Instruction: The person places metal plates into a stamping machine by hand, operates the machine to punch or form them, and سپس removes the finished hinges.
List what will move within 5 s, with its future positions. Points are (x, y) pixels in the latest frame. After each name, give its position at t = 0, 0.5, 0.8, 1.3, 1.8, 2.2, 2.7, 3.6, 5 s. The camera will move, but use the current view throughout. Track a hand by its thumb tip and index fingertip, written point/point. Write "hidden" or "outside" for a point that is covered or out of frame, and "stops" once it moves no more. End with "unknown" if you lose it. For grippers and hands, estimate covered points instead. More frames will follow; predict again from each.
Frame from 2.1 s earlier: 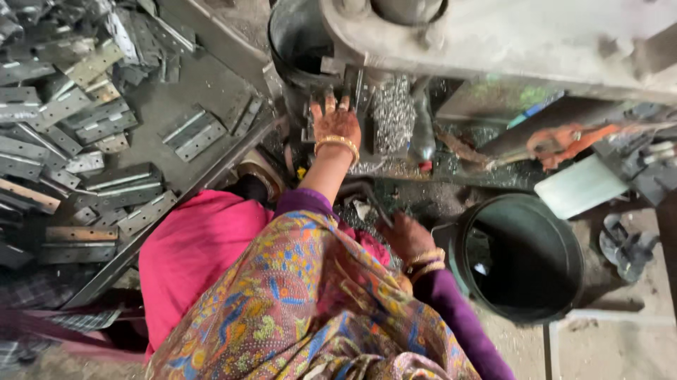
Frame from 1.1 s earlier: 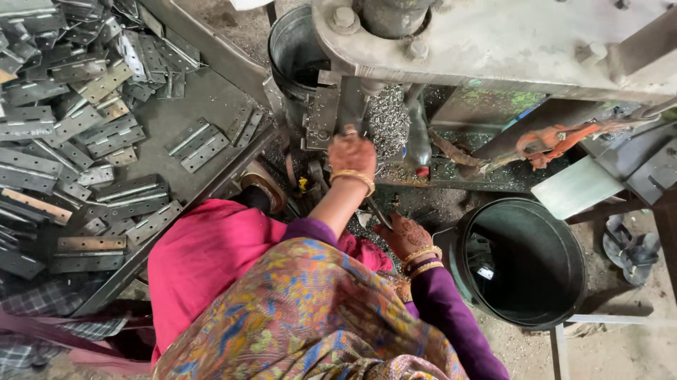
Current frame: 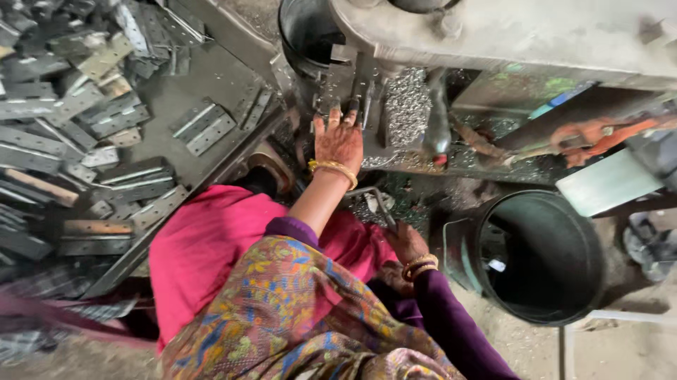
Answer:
steel hinge: (365, 100) (356, 93) (367, 81) (369, 79) (362, 86) (362, 86) (362, 86) hidden hidden
steel hinge: (209, 132) (209, 132) (209, 132) (209, 132) (198, 134) (188, 132) (348, 127) (358, 108) (370, 91)
left hand: (352, 134)/(352, 125) (355, 127)/(353, 115) (362, 113)/(358, 101) (354, 117)/(357, 102) (215, 145)/(193, 122) (202, 136)/(201, 132) (358, 148)/(357, 144) (358, 134)/(355, 126) (381, 131)/(376, 122)

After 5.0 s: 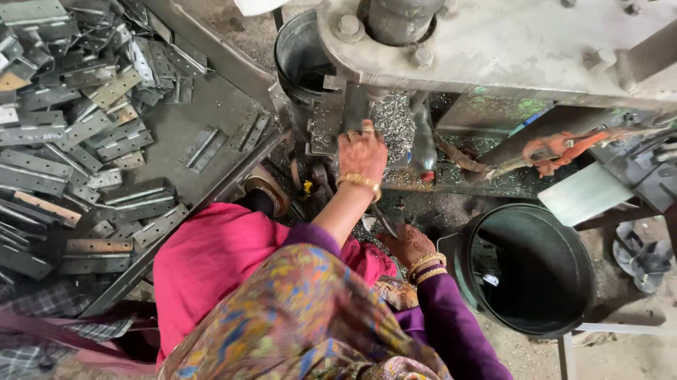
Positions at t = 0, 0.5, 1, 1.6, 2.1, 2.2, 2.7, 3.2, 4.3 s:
steel hinge: (358, 114) (349, 133) (350, 132) (347, 122) (346, 112) (359, 104) (346, 111) stops
steel hinge: (251, 130) (251, 130) (251, 130) (251, 130) (251, 130) (251, 130) (245, 130) (230, 146) (340, 142)
left hand: (371, 150)/(367, 142) (352, 164)/(347, 153) (346, 160)/(345, 151) (343, 155)/(343, 143) (352, 136)/(350, 122) (348, 143)/(344, 124) (255, 142)/(235, 126) (239, 152)/(229, 139) (346, 163)/(345, 153)
right hand: (378, 239)/(391, 234) (378, 240)/(393, 239) (378, 262)/(387, 245) (381, 255)/(392, 253) (383, 250)/(392, 250) (381, 252)/(389, 251) (384, 247)/(394, 236) (385, 243)/(398, 237) (380, 246)/(387, 245)

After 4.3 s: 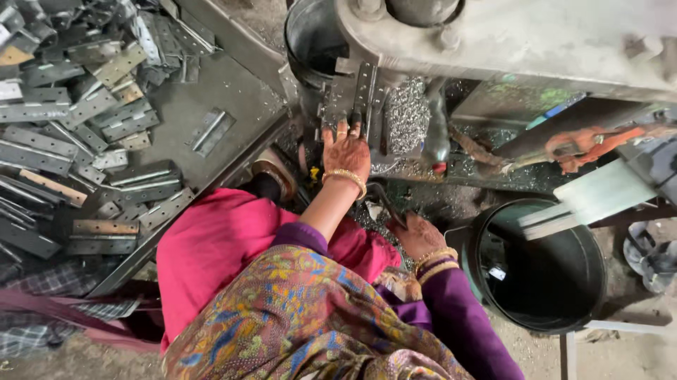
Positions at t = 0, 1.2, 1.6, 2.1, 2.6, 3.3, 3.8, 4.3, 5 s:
steel hinge: (360, 123) (361, 85) (362, 82) (365, 135) (367, 121) (367, 124) (371, 116) (366, 109) (362, 99)
left hand: (361, 147)/(360, 136) (362, 120)/(359, 112) (363, 115)/(362, 104) (371, 177)/(364, 160) (373, 157)/(367, 154) (362, 154)/(359, 151) (364, 154)/(361, 153) (363, 133)/(362, 125) (362, 135)/(361, 128)
right hand: (389, 234)/(396, 232) (392, 231)/(402, 229) (391, 226)/(402, 222) (396, 222)/(408, 213) (392, 230)/(407, 213) (395, 235)/(401, 229) stops

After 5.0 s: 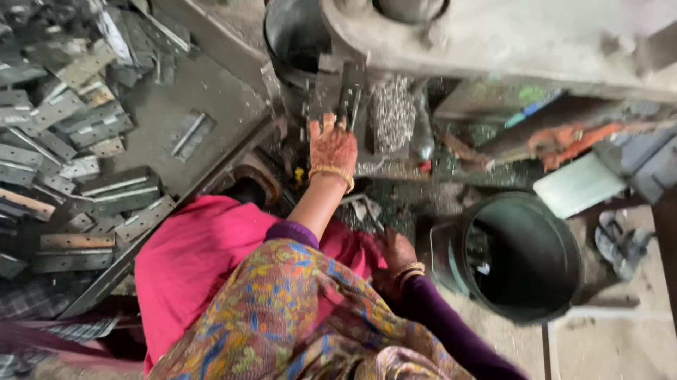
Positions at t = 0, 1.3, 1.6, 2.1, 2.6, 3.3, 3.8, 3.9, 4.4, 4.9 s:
bent metal crank lever: (367, 204) (374, 206) (371, 207) (378, 209) (380, 217) (377, 199) (376, 199) (373, 202) stops
steel hinge: (190, 135) (189, 131) (189, 132) (193, 124) (149, 155) (331, 127) (358, 132) (360, 121) (349, 129) (356, 103)
left hand: (350, 139)/(349, 133) (206, 144)/(187, 133) (209, 147)/(179, 131) (216, 125)/(219, 116) (194, 158)/(174, 146) (317, 132)/(316, 111) (357, 149)/(354, 147) (357, 143)/(354, 142) (350, 148)/(348, 145) (350, 141)/(347, 134)
right hand: (381, 236)/(390, 235) (379, 247)/(387, 247) (373, 243)/(382, 244) (384, 246)/(393, 233) (379, 253)/(394, 236) (384, 238)/(395, 231) (386, 232)/(397, 224) (382, 235)/(394, 230) (377, 237)/(386, 237) (378, 241)/(387, 240)

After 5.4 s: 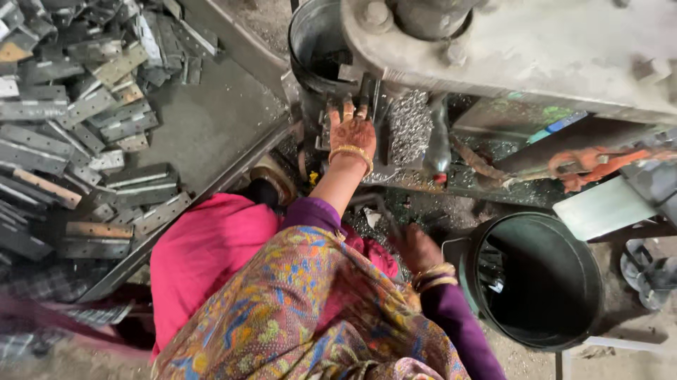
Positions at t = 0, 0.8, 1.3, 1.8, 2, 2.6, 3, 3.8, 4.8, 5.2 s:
bent metal crank lever: (381, 204) (385, 212) (388, 205) (380, 205) (379, 204) (375, 208) (376, 208) (385, 188) (389, 188) (391, 191)
steel hinge: (367, 99) (369, 111) (371, 124) (366, 118) (366, 118) (363, 105) (363, 97) hidden hidden hidden
steel hinge: (136, 176) (136, 176) (136, 176) (136, 176) (136, 176) (136, 176) (136, 176) (138, 180) (206, 151) (210, 153)
steel hinge: (144, 193) (144, 193) (144, 193) (144, 193) (144, 193) (144, 193) (144, 193) (149, 192) (227, 157) (232, 144)
left hand: (366, 133)/(363, 126) (386, 151)/(386, 141) (362, 160)/(360, 153) (364, 147)/(361, 138) (362, 148)/(361, 138) (358, 139)/(358, 130) (361, 132)/(361, 121) (152, 181)/(149, 159) (214, 152)/(203, 133) (226, 158)/(214, 144)
right hand: (392, 245)/(403, 244) (406, 215)/(414, 202) (391, 222)/(411, 203) (384, 240)/(394, 238) (385, 239)/(395, 238) (383, 241)/(392, 240) (386, 241)/(394, 240) (415, 218)/(427, 202) (420, 216)/(430, 200) (423, 219)/(430, 201)

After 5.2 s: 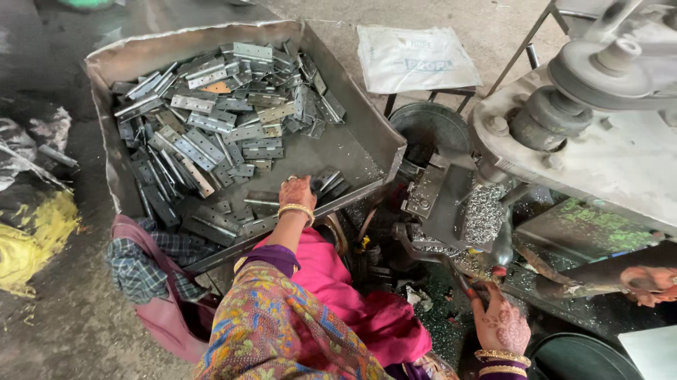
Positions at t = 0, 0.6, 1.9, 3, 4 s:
bent metal crank lever: (447, 264) (449, 264) (428, 273) (427, 271) (452, 267)
steel hinge: (317, 184) (312, 176) (467, 190) (468, 175) (462, 223)
left hand: (312, 194)/(307, 181) (309, 180)/(308, 177) (434, 219)/(432, 212) (435, 204)/(437, 196) (429, 252)/(428, 235)
right hand: (473, 298)/(482, 285) (473, 300)/(486, 290) (433, 313)/(441, 311) (429, 319)/(438, 323) (468, 265)/(482, 260)

